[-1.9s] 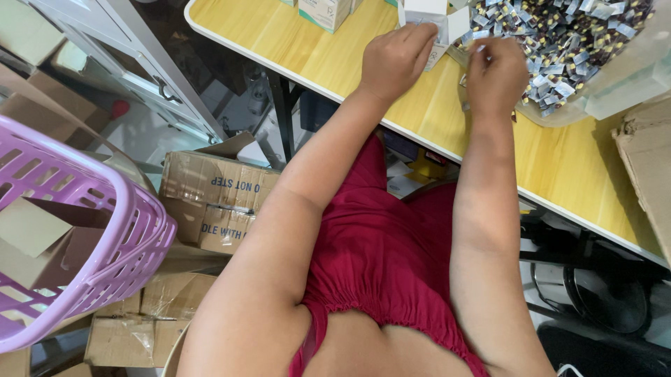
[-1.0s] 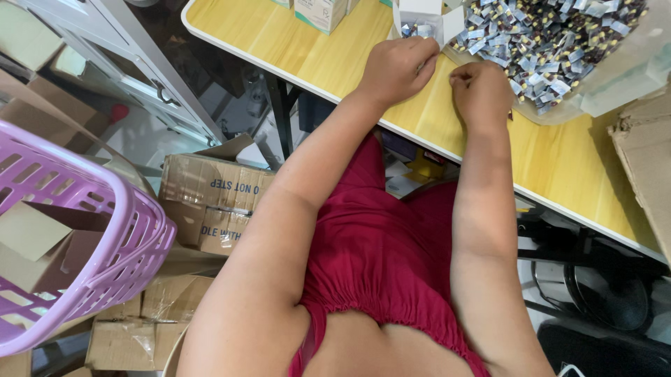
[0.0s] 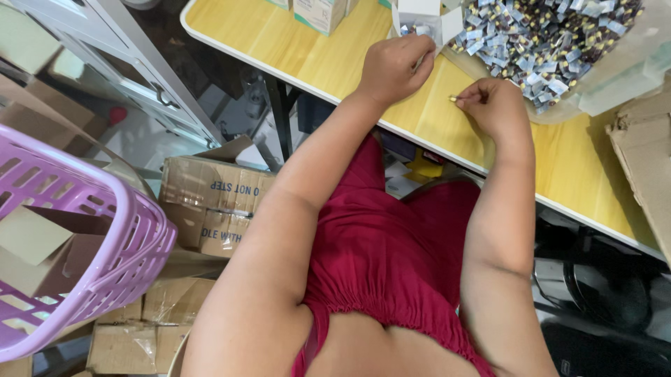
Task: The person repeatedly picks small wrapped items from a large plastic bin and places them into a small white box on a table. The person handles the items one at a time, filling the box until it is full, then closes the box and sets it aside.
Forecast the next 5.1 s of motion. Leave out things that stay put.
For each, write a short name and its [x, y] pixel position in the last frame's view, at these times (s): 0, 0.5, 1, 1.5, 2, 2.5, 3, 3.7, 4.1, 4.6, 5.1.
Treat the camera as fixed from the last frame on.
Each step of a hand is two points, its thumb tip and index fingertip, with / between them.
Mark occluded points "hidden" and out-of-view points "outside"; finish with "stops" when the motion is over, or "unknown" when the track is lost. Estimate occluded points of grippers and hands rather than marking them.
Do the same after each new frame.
foil-wrapped capsule: [455, 98] [460, 97] [466, 96] [472, 94] [472, 94] hidden hidden hidden hidden hidden hidden
bunch of foil-wrapped capsules: hidden hidden hidden [565, 48] [525, 54] [497, 98] [477, 105] stops
foil-wrapped capsule: hidden hidden hidden hidden hidden hidden hidden [495, 68] [463, 68] [422, 23] hidden
left hand: [432, 52]/[429, 51] [432, 48]/[428, 48] [436, 53]/[431, 54] [438, 56]/[434, 56] [443, 66]/[439, 65] [454, 96]/[461, 84] [462, 84]/[461, 80] [436, 34]/[436, 25] [464, 73]/[462, 61] [427, 33]/[429, 19] [466, 85]/[465, 71]
right hand: [459, 102]/[463, 98] [490, 36]/[496, 26] [487, 107]/[492, 98] [522, 59]/[582, 32] [491, 63]/[503, 48] [493, 61]/[493, 57] [496, 65]/[492, 53] [483, 64]/[492, 60] [467, 67]/[477, 60] [481, 78]/[491, 55] [467, 80]/[483, 44]

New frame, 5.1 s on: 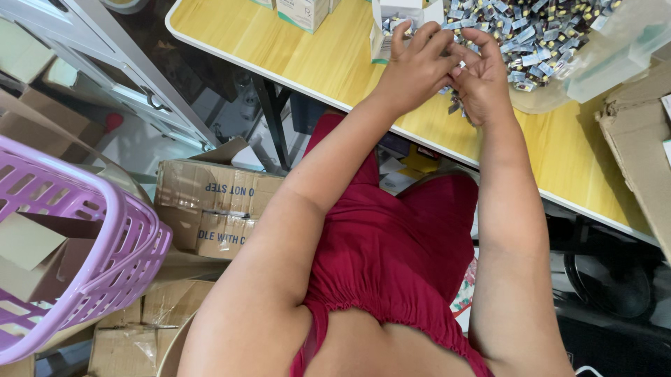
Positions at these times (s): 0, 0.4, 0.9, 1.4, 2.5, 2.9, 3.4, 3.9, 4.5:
foil-wrapped capsule: [459, 65] [421, 20] hidden hidden hidden hidden hidden hidden hidden
left hand: [453, 74]/[451, 60] [426, 34]/[428, 21] [441, 73]/[453, 65] [430, 80]/[436, 79] [415, 36]/[422, 27] [380, 85]/[367, 74] [382, 90]/[369, 81] [372, 90]/[365, 85] [395, 43]/[400, 35]
right hand: [454, 69]/[468, 32] [457, 62]/[454, 56] [450, 76]/[449, 73] [465, 55]/[468, 55] [432, 68]/[431, 58] [441, 60]/[443, 61] [436, 26]/[437, 19] [445, 81]/[446, 73] [466, 31]/[471, 30]

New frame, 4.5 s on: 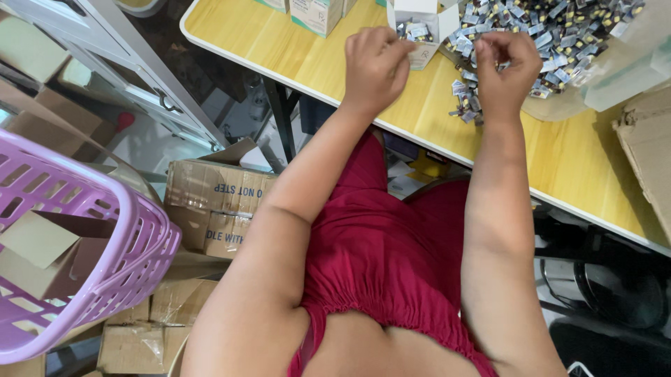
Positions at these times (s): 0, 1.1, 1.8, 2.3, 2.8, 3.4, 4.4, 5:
left hand: [407, 53]/[413, 46] [429, 109]/[438, 88] [423, 102]/[427, 94] [415, 85]/[422, 85] [415, 47]/[415, 37] [440, 80]/[443, 54] [433, 53]/[432, 28] [435, 79]/[438, 66]
right hand: [478, 42]/[483, 42] [445, 102]/[455, 85] [446, 82]/[449, 75] [442, 86]/[447, 78] [439, 86]/[445, 82] [451, 76]/[457, 69] [434, 94]/[438, 82] [446, 79]/[448, 75]

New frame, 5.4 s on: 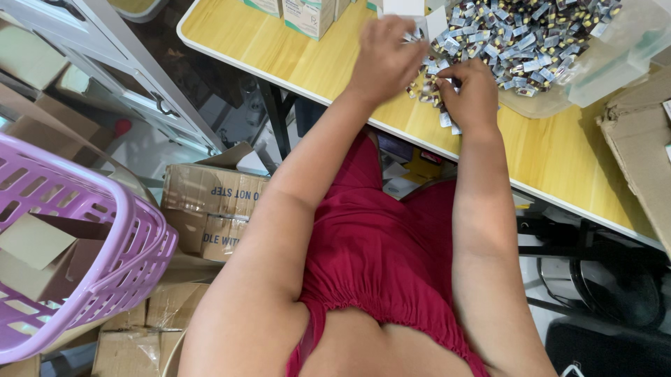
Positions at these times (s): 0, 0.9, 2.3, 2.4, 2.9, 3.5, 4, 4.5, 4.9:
left hand: [424, 55]/[426, 43] [423, 88]/[428, 87] [427, 75]/[432, 73] [420, 53]/[427, 45] [428, 74]/[433, 67] [420, 84]/[423, 86] [422, 82]/[430, 82] [426, 90]/[425, 84] [423, 86]/[422, 84]
right hand: [441, 81]/[444, 74] [460, 49]/[462, 41] [473, 31]/[472, 25] [448, 55]/[446, 44] [451, 48]/[450, 47] [455, 35]/[453, 21] [443, 71]/[438, 65] [437, 80]/[436, 72] [438, 77]/[438, 72]

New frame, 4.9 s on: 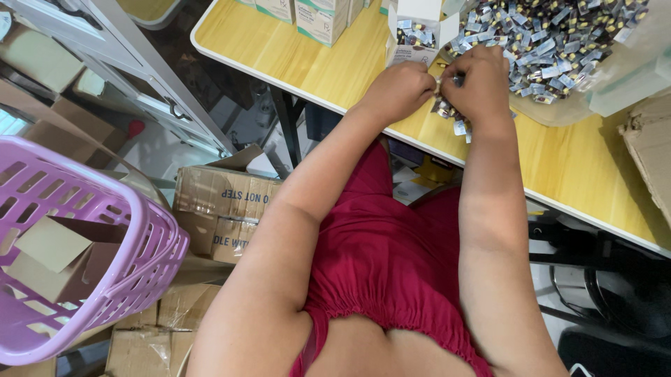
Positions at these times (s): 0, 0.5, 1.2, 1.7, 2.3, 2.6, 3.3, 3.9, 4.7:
foil-wrapped capsule: hidden [430, 84] [427, 83] [429, 83] [421, 32] hidden hidden hidden hidden
foil-wrapped capsule: hidden hidden hidden hidden [429, 84] [432, 83] [418, 32] hidden hidden
left hand: [430, 94]/[429, 91] [420, 41]/[421, 33] [424, 89]/[421, 81] [421, 80]/[425, 81] [410, 48]/[417, 44] [410, 48]/[420, 35] [420, 42]/[416, 22] [438, 78]/[443, 60] [434, 74]/[446, 52]
right hand: [446, 84]/[446, 79] [440, 87]/[442, 80] [474, 44]/[477, 45] [470, 43]/[475, 43] [464, 55]/[462, 45] [435, 88]/[437, 75] [449, 86]/[444, 72] [449, 76]/[452, 73] [445, 75]/[446, 69]

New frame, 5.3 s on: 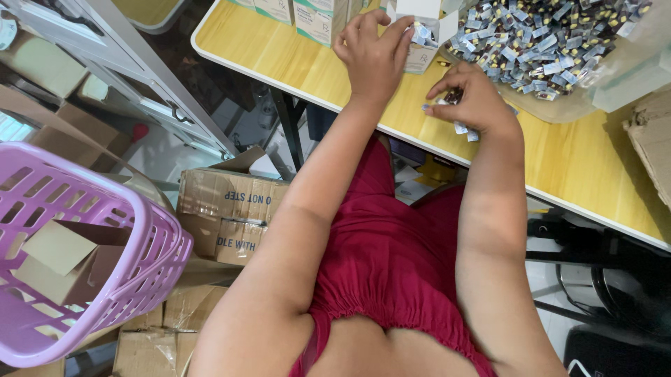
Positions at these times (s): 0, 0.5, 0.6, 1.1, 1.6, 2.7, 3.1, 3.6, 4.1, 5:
foil-wrapped capsule: [428, 108] [447, 68] [444, 70] [419, 29] hidden hidden hidden hidden hidden hidden
left hand: [411, 35]/[410, 18] [442, 79]/[447, 59] [443, 76]/[445, 60] [418, 35]/[417, 13] [422, 61]/outside [367, 33]/[340, 7] [367, 27]/[338, 4] [404, 46]/[408, 34] [421, 63]/[424, 58] [437, 106]/[438, 101]
right hand: [430, 114]/[433, 97] [451, 67]/[453, 61] [450, 68]/[456, 62] [457, 100]/[453, 85] [470, 60]/[474, 56] [385, 81]/[386, 69] [395, 74]/[391, 70] [495, 27]/[490, 19] [464, 69]/[451, 69] [466, 40]/[465, 38]

